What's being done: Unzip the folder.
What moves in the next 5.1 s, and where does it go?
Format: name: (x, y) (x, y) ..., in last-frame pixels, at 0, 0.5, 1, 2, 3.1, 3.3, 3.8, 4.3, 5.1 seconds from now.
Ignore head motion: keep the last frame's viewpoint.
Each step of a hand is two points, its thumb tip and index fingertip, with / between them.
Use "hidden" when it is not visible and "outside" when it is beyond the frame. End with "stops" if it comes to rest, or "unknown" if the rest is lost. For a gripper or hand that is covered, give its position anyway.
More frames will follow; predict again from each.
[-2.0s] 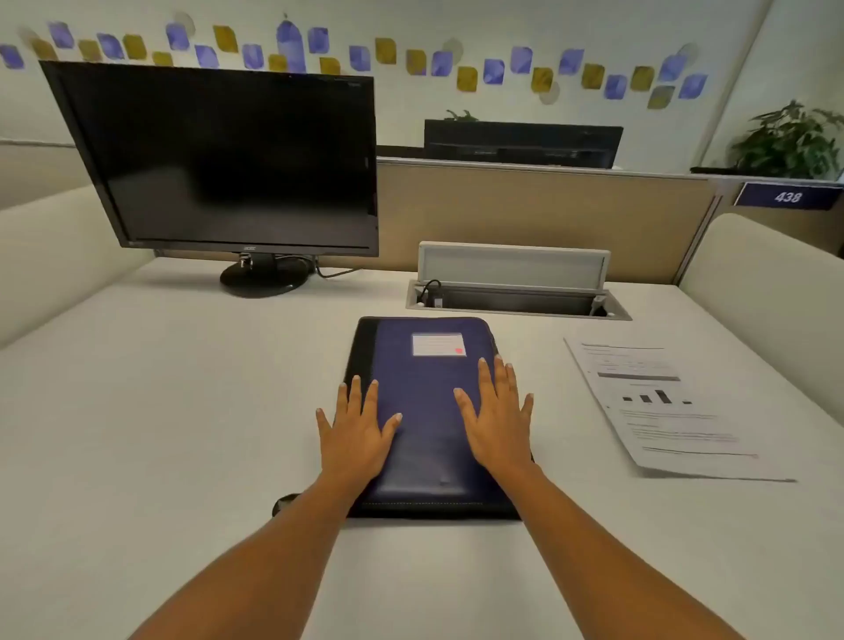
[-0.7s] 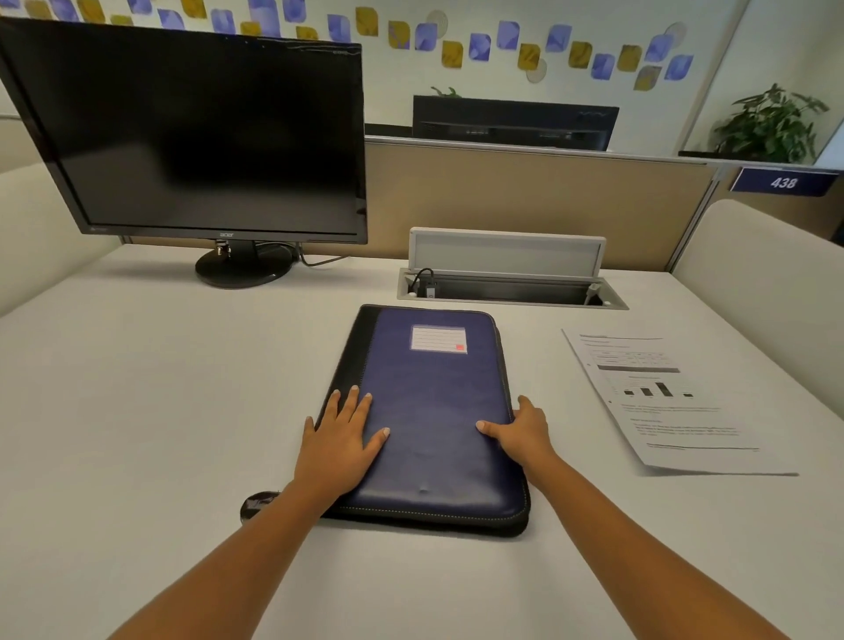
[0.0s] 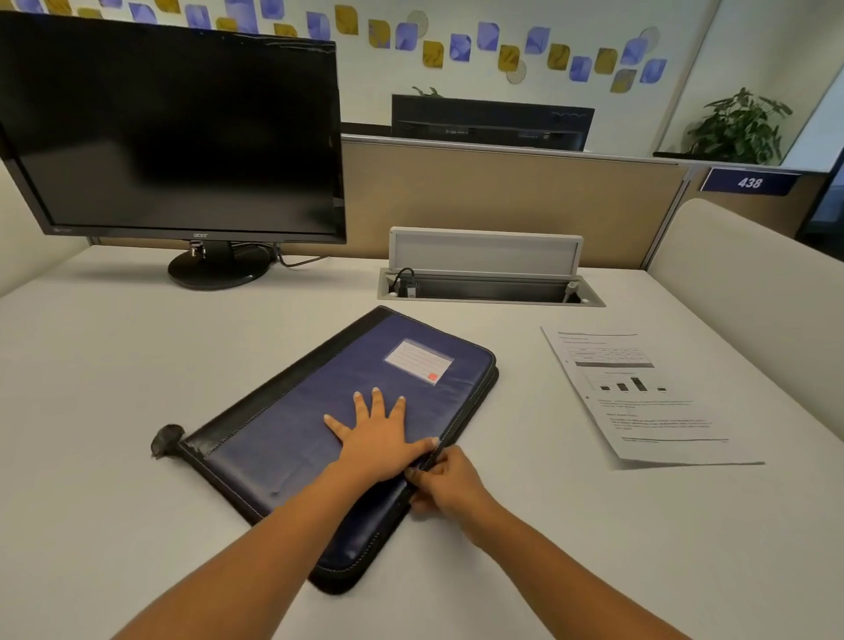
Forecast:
blue zippered folder: (348, 428) (347, 429) (337, 426) (321, 423) (321, 425) (317, 426) (317, 424) (316, 424) (345, 414)
left hand: (434, 435)/(399, 391) (428, 466)/(403, 397) (340, 500)/(377, 421) (414, 428)/(391, 388) (416, 431)/(392, 389) (415, 431)/(391, 389) (415, 430)/(392, 389) (416, 429)/(392, 388) (411, 482)/(398, 406)
right hand: (405, 470)/(421, 461) (473, 426)/(469, 433) (480, 398)/(498, 390) (491, 405)/(493, 395) (474, 379)/(467, 375) (474, 397)/(469, 391) (477, 441)/(472, 437) (479, 487)/(472, 482) (519, 405)/(514, 407)

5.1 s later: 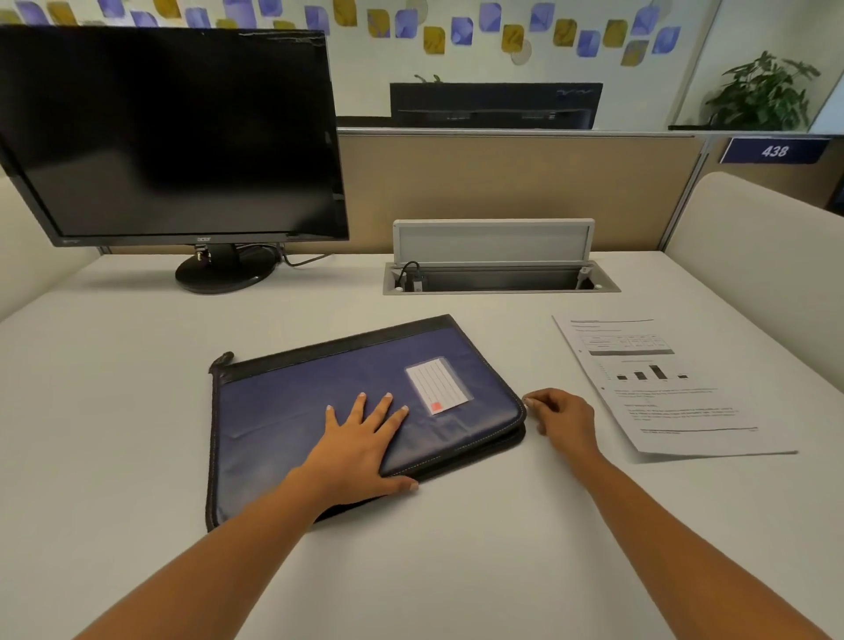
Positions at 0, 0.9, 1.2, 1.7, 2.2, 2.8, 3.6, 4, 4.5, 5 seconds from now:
blue zippered folder: (351, 414) (356, 411) (356, 411) (354, 414) (342, 416) (337, 415) (335, 417) (329, 420) (323, 423) (323, 426)
left hand: (419, 482)/(404, 404) (430, 444)/(407, 399) (431, 445)/(408, 399) (436, 443)/(407, 397) (484, 421)/(467, 380) (477, 409)/(463, 380) (479, 415)/(469, 410) (472, 424)/(461, 412) (465, 428)/(452, 395) (487, 410)/(464, 371)
right hand: (530, 399)/(525, 401) (538, 401)/(530, 396) (537, 404)/(530, 400) (532, 394)/(529, 389) (526, 409)/(522, 409) (519, 383)/(515, 383) (523, 405)/(519, 410) (515, 391)/(511, 392) (510, 388)/(505, 388) (509, 397)/(502, 397)

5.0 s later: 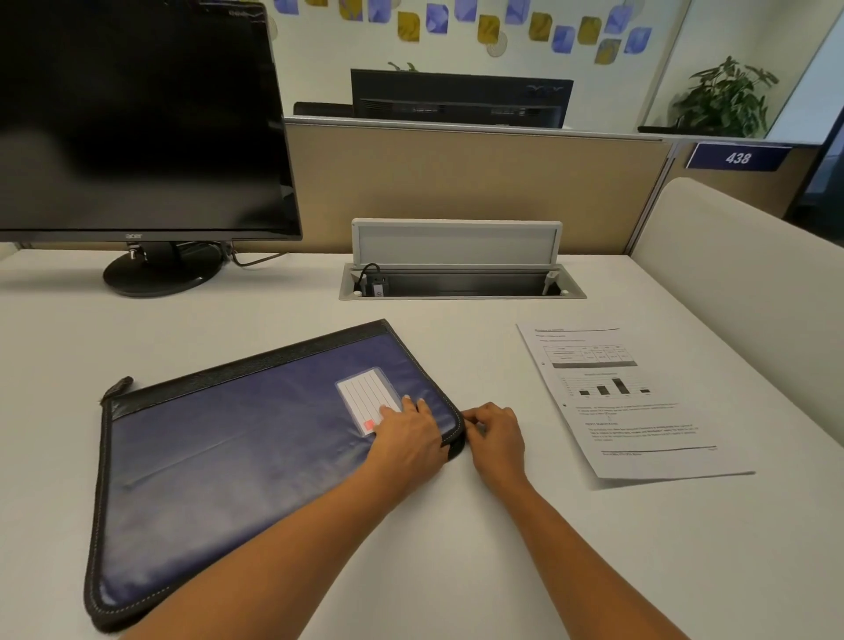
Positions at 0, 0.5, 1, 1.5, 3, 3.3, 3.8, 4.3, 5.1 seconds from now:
blue zippered folder: (259, 454) (250, 457) (248, 452) (248, 454) (251, 451) (251, 452) (250, 452) (253, 453) (280, 443)
left hand: (442, 433)/(419, 389) (433, 439)/(416, 417) (443, 431)/(413, 433) (446, 428)/(416, 434) (411, 450)/(397, 417) (410, 451)/(395, 419) (411, 452)/(399, 417) (412, 453)/(398, 419) (360, 492)/(359, 428)
right hand: (467, 416)/(460, 415) (457, 410)/(452, 408) (461, 434)/(456, 435) (447, 457)/(442, 455) (449, 451)/(459, 472) (445, 453)/(456, 474) (442, 454)/(452, 477) (394, 481)/(400, 486) (432, 452)/(445, 485)

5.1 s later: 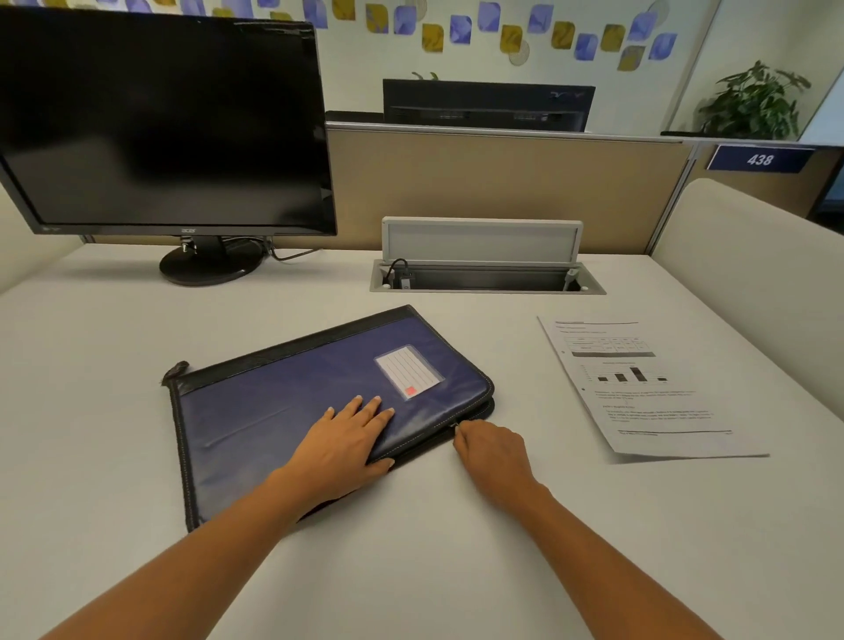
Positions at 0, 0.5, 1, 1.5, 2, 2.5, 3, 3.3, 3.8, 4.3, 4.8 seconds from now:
blue zippered folder: (323, 409) (333, 408) (336, 407) (353, 403) (367, 397) (368, 397) (366, 389) (367, 379) (371, 375) (385, 365) (391, 366)
left hand: (393, 456)/(392, 401) (404, 445)/(394, 403) (415, 440)/(399, 401) (416, 490)/(390, 405) (393, 541)/(416, 433) (404, 522)/(411, 436) (417, 500)/(414, 427) (430, 478)/(420, 411) (398, 476)/(399, 409) (415, 442)/(407, 397) (443, 436)/(425, 392)
right hand: (459, 424)/(470, 452) (458, 422)/(460, 447) (412, 452)/(414, 457) (458, 417)/(462, 427) (477, 405)/(474, 403) (472, 416)/(468, 413) (458, 434)/(452, 434) (448, 460)/(442, 461) (462, 447)/(456, 448) (490, 442)/(485, 442) (456, 456)/(455, 453)

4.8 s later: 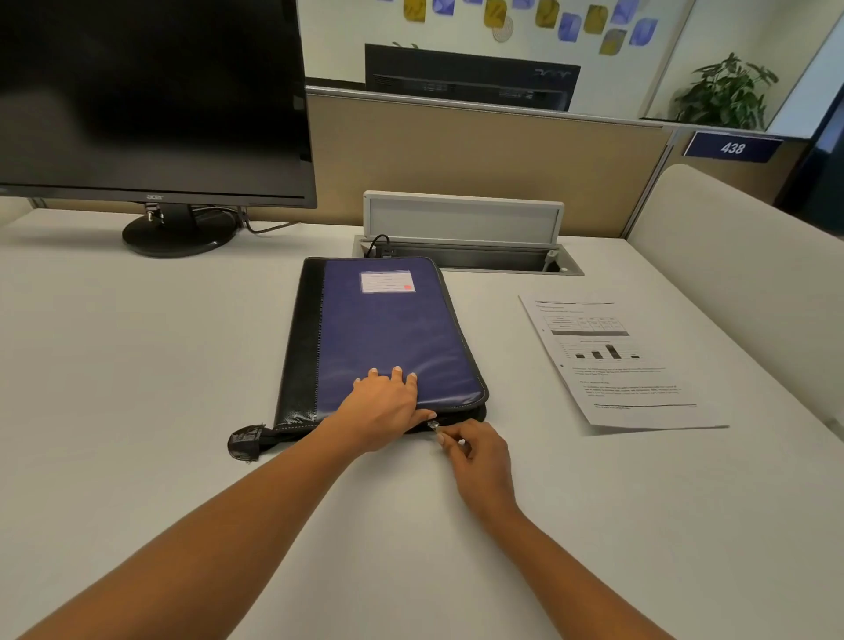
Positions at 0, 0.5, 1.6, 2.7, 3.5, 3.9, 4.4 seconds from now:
blue zippered folder: (376, 342) (377, 341) (388, 339) stops
left hand: (428, 411)/(409, 369) (403, 421)/(404, 374) (351, 420)/(357, 380) (382, 409)/(362, 387) (385, 407)/(368, 380) (386, 409)/(368, 383) (376, 395)/(362, 392)
right hand: (441, 430)/(439, 427) (431, 426)/(426, 423) (433, 425)/(429, 425) (469, 414)/(472, 440) (415, 422)/(417, 433) (368, 437)/(368, 443) (356, 441)/(357, 445)

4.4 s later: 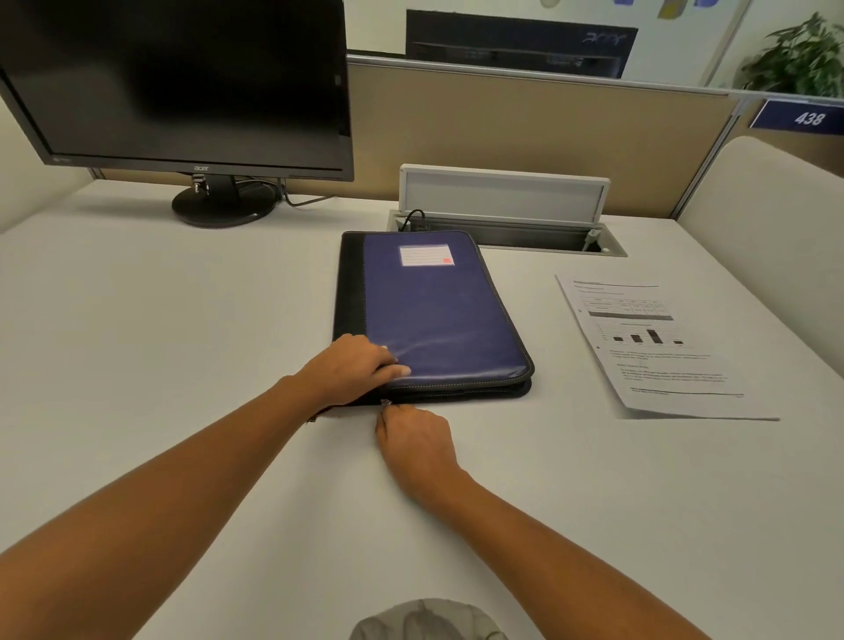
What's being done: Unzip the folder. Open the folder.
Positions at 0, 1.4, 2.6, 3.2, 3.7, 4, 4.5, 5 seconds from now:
blue zippered folder: (426, 311) (427, 312) (426, 313) (428, 313) (427, 314) (427, 315) (428, 314) (412, 294)
left hand: (408, 365)/(393, 362) (370, 389)/(375, 358) (368, 397)/(364, 418) (335, 407)/(331, 432) (315, 409)/(301, 444) (314, 404)/(304, 430) (392, 383)/(375, 369) (405, 333)/(390, 304)
right hand: (387, 408)/(387, 413) (377, 413)/(378, 418) (407, 401)/(405, 364) (416, 388)/(413, 349) (414, 389)/(412, 350) (456, 375)/(460, 354) (505, 360)/(520, 346) (527, 275)/(524, 260)

